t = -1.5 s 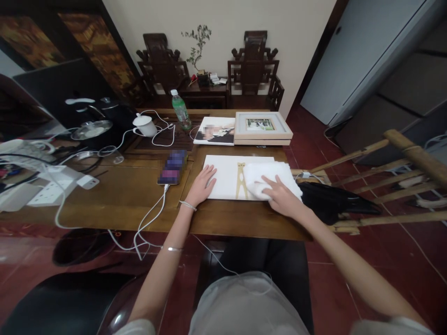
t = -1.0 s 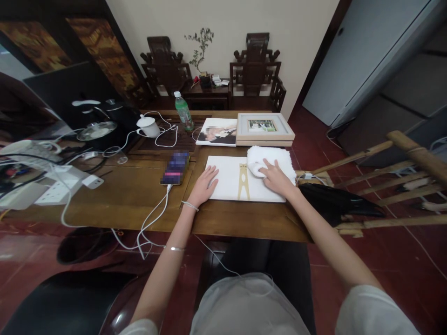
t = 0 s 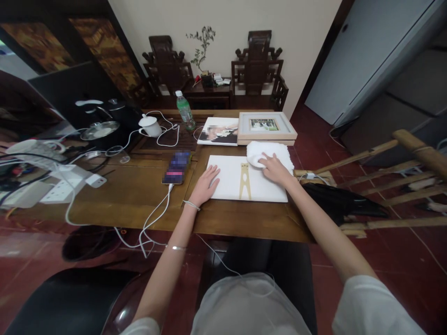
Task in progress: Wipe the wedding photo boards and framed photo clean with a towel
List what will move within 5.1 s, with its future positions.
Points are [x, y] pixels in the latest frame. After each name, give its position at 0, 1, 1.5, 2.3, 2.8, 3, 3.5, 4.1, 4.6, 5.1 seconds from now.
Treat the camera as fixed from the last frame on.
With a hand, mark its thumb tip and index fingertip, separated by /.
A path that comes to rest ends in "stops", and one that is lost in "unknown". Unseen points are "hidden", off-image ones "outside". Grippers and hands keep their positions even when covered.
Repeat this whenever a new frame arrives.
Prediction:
white folded towel: [270, 158] [266, 160] [263, 190] [256, 187] [250, 173] [249, 162] [250, 190] [245, 163] [244, 195] [229, 173]
left hand: [219, 179]/[222, 170] [219, 179]/[222, 170] [220, 180]/[222, 171] [220, 181]/[222, 172] [219, 181]/[222, 172] [220, 180]/[221, 171] [219, 179]/[222, 171] [217, 178]/[222, 170] [217, 178]/[222, 169] [197, 168]/[206, 159]
right hand: [268, 168]/[257, 163] [258, 169]/[250, 162] [261, 210]/[247, 208] [247, 204]/[237, 202] [244, 188]/[233, 184] [243, 174]/[233, 169] [240, 206]/[232, 205] [237, 175]/[229, 170] [237, 213]/[226, 212] [223, 189]/[214, 187]

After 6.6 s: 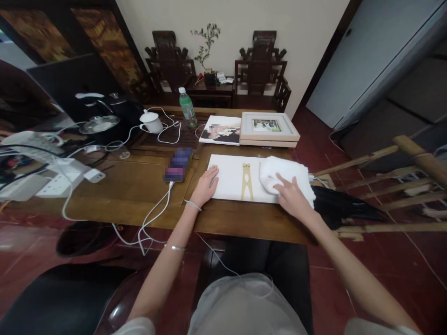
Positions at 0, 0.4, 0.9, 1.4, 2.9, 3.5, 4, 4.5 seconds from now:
white folded towel: [285, 181] [286, 191] [286, 197] [276, 160] [277, 190] [270, 164] [276, 188] [263, 163]
right hand: [285, 195]/[272, 190] [290, 209]/[275, 210] [291, 220]/[276, 222] [272, 171]/[261, 165] [279, 211]/[263, 211] [266, 176]/[255, 171] [278, 207]/[263, 206] [254, 171]/[245, 168]

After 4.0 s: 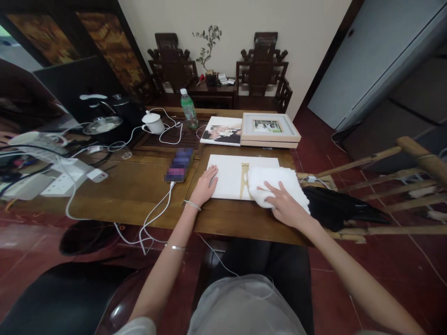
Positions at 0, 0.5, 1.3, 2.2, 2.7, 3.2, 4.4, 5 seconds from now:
white folded towel: [277, 189] [264, 164] [279, 173] [261, 176] [258, 180] [254, 179] [254, 192] [250, 172]
right hand: [279, 207]/[263, 207] [254, 172]/[245, 168] [279, 188]/[266, 184] [254, 192]/[242, 187] [257, 197]/[243, 196] [248, 195]/[236, 191] [254, 211]/[240, 212] [245, 189]/[233, 185]

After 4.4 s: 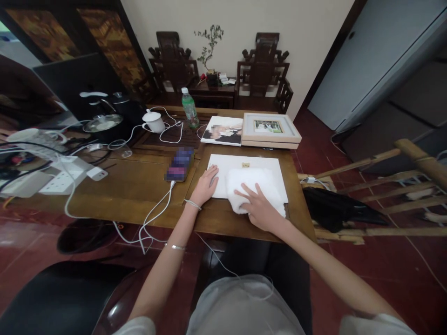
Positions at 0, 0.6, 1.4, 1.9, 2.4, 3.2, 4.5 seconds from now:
white folded towel: [254, 192] [251, 172] [247, 165] [244, 188] [253, 159] [279, 180] [274, 167]
right hand: [254, 212]/[240, 212] [246, 189]/[234, 185] [242, 177]/[230, 173] [242, 206]/[230, 208] [248, 167]/[239, 164] [277, 194]/[265, 190] [268, 178]/[259, 174]

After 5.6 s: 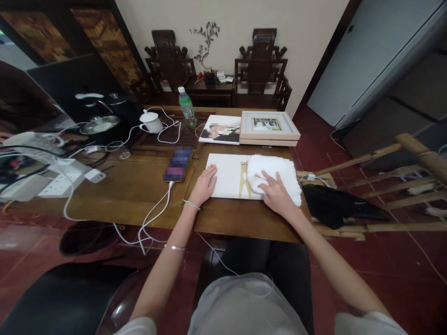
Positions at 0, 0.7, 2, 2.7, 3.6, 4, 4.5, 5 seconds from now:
white folded towel: [273, 178] [271, 161] [249, 187] [247, 166] [246, 165] [248, 196] [234, 166] [242, 182]
right hand: [269, 194]/[258, 193] [268, 173]/[258, 169] [246, 206]/[232, 205] [241, 181]/[230, 176] [240, 179]/[231, 174] [245, 216]/[231, 215] [230, 178]/[220, 173] [244, 195]/[233, 199]

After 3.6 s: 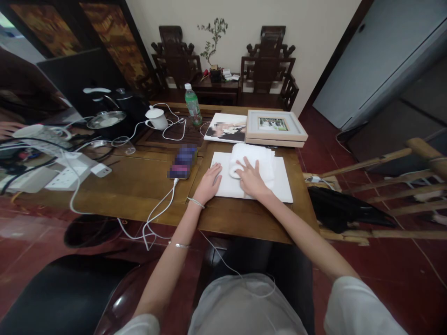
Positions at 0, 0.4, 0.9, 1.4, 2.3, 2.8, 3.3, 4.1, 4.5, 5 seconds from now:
white folded towel: [251, 165] [253, 196] [239, 165] [247, 182] [267, 156] [287, 199] [276, 162] [277, 171] [276, 169] [282, 182]
right hand: [245, 179]/[235, 173] [250, 217]/[235, 215] [235, 177]/[225, 172] [249, 195]/[237, 199] [257, 157]/[249, 156] [294, 220]/[278, 221] [264, 172]/[259, 170] [264, 180]/[261, 180] [262, 178]/[261, 178] [272, 193]/[267, 193]

